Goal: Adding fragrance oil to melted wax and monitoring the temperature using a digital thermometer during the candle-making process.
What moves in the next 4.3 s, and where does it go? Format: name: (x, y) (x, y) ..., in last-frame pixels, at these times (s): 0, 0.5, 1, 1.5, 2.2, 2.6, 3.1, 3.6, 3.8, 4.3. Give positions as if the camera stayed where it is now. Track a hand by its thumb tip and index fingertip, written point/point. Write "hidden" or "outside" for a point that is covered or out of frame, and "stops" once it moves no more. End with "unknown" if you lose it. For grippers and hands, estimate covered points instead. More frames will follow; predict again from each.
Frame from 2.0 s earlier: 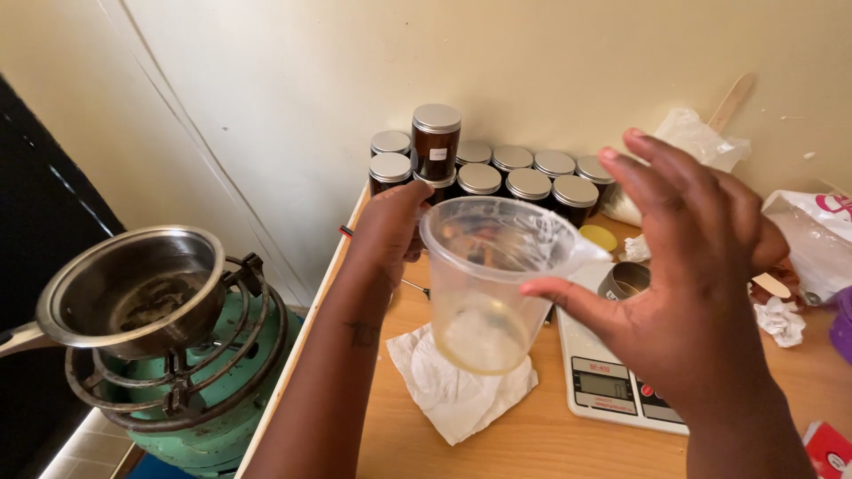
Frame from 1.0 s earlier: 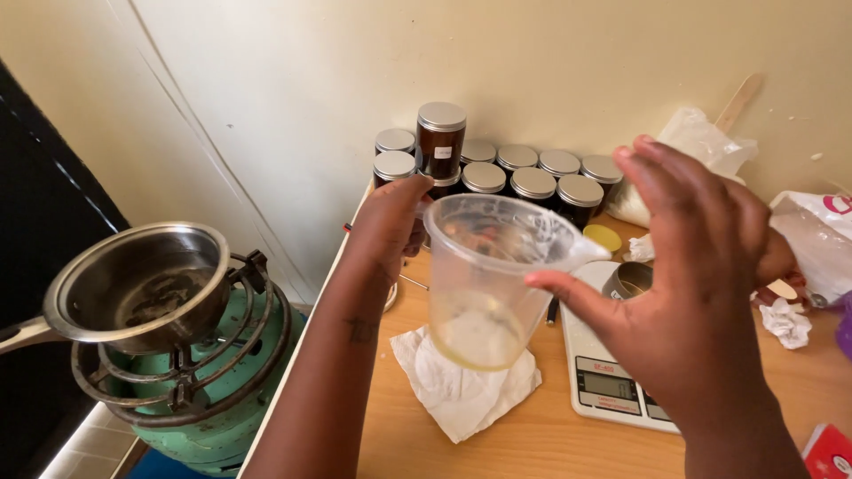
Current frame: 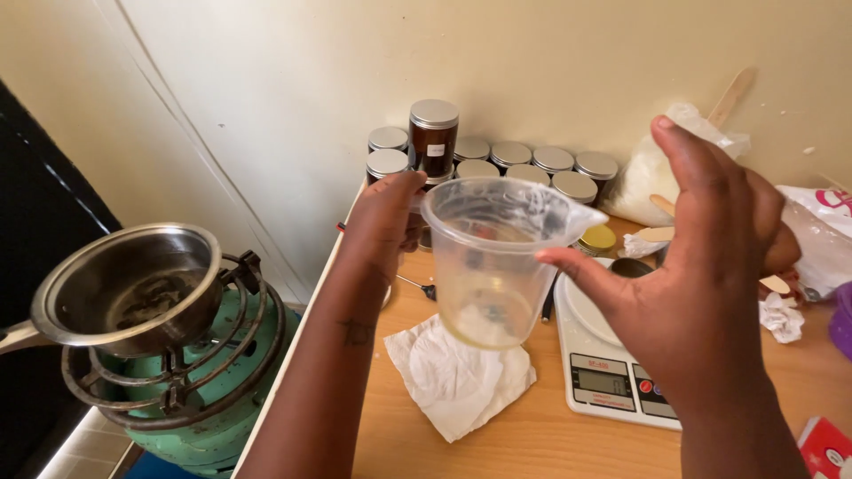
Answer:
clear plastic measuring jug: (495, 261) (503, 271) (510, 272) (516, 277) (492, 271) (509, 289) (501, 284) (499, 278) (515, 273) (516, 280)
left hand: (424, 180)/(404, 198) (433, 188)/(421, 204) (438, 192)/(423, 210) (447, 196)/(436, 212) (431, 178)/(423, 197) (453, 197)/(431, 216) (444, 188)/(426, 210) (442, 183)/(433, 202) (448, 192)/(435, 211) (449, 193)/(438, 212)
right hand: (543, 260)/(662, 135) (547, 261)/(672, 130) (553, 260)/(661, 135) (564, 269)/(650, 145) (543, 280)/(627, 154) (565, 290)/(642, 158) (555, 283)/(631, 157) (556, 281)/(626, 158) (565, 270)/(628, 156) (561, 272)/(629, 154)

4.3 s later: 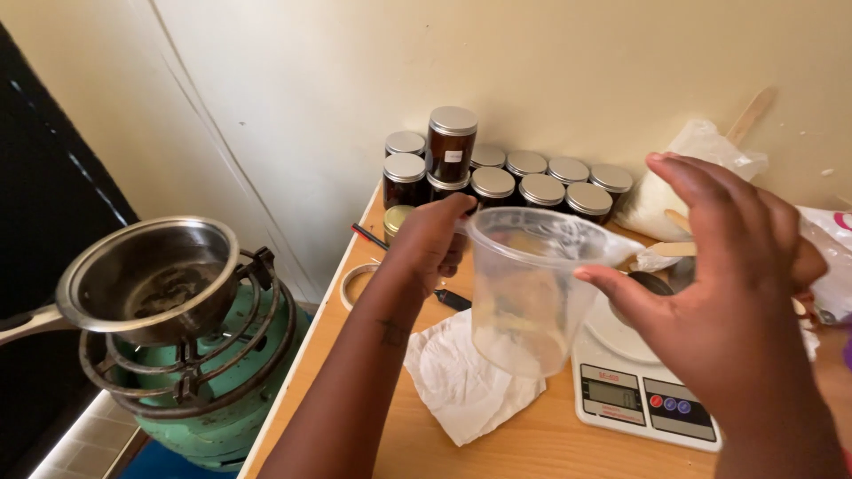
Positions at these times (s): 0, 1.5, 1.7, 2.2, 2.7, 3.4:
clear plastic measuring jug: (534, 289) (491, 247) (497, 248) (573, 240) (608, 250) (602, 248)
left hand: (469, 200)/(457, 218) (423, 195)/(400, 209) (437, 189)/(422, 204) (542, 155)/(526, 169) (611, 169)/(598, 168) (614, 167)/(604, 154)
right hand: (582, 282)/(655, 169) (589, 264)/(594, 232) (428, 405)/(437, 399) (422, 378)/(443, 399) (430, 384)/(446, 390) (427, 394)/(422, 393)

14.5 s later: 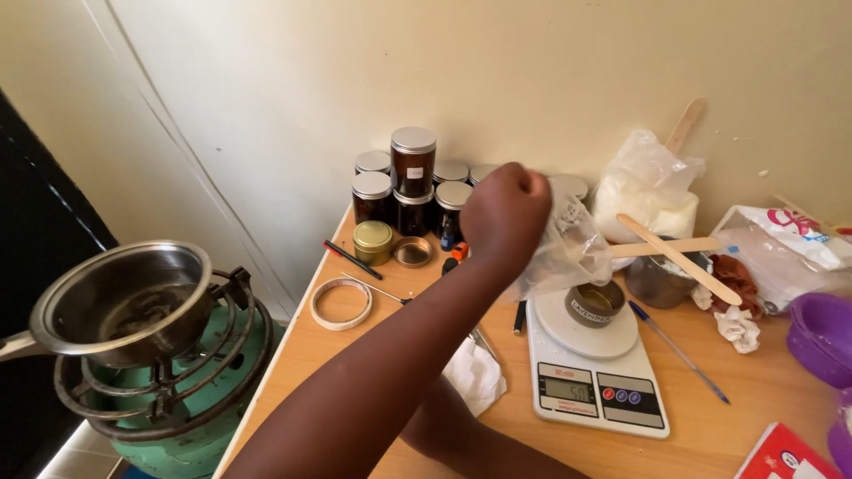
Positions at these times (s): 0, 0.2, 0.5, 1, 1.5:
clear plastic measuring jug: (559, 249) (528, 252) (444, 242) (315, 324) (322, 332)
left hand: (529, 180)/(527, 201) (468, 198)/(454, 215) (360, 197)/(349, 215) (236, 279)/(219, 314) (244, 277)/(245, 312)

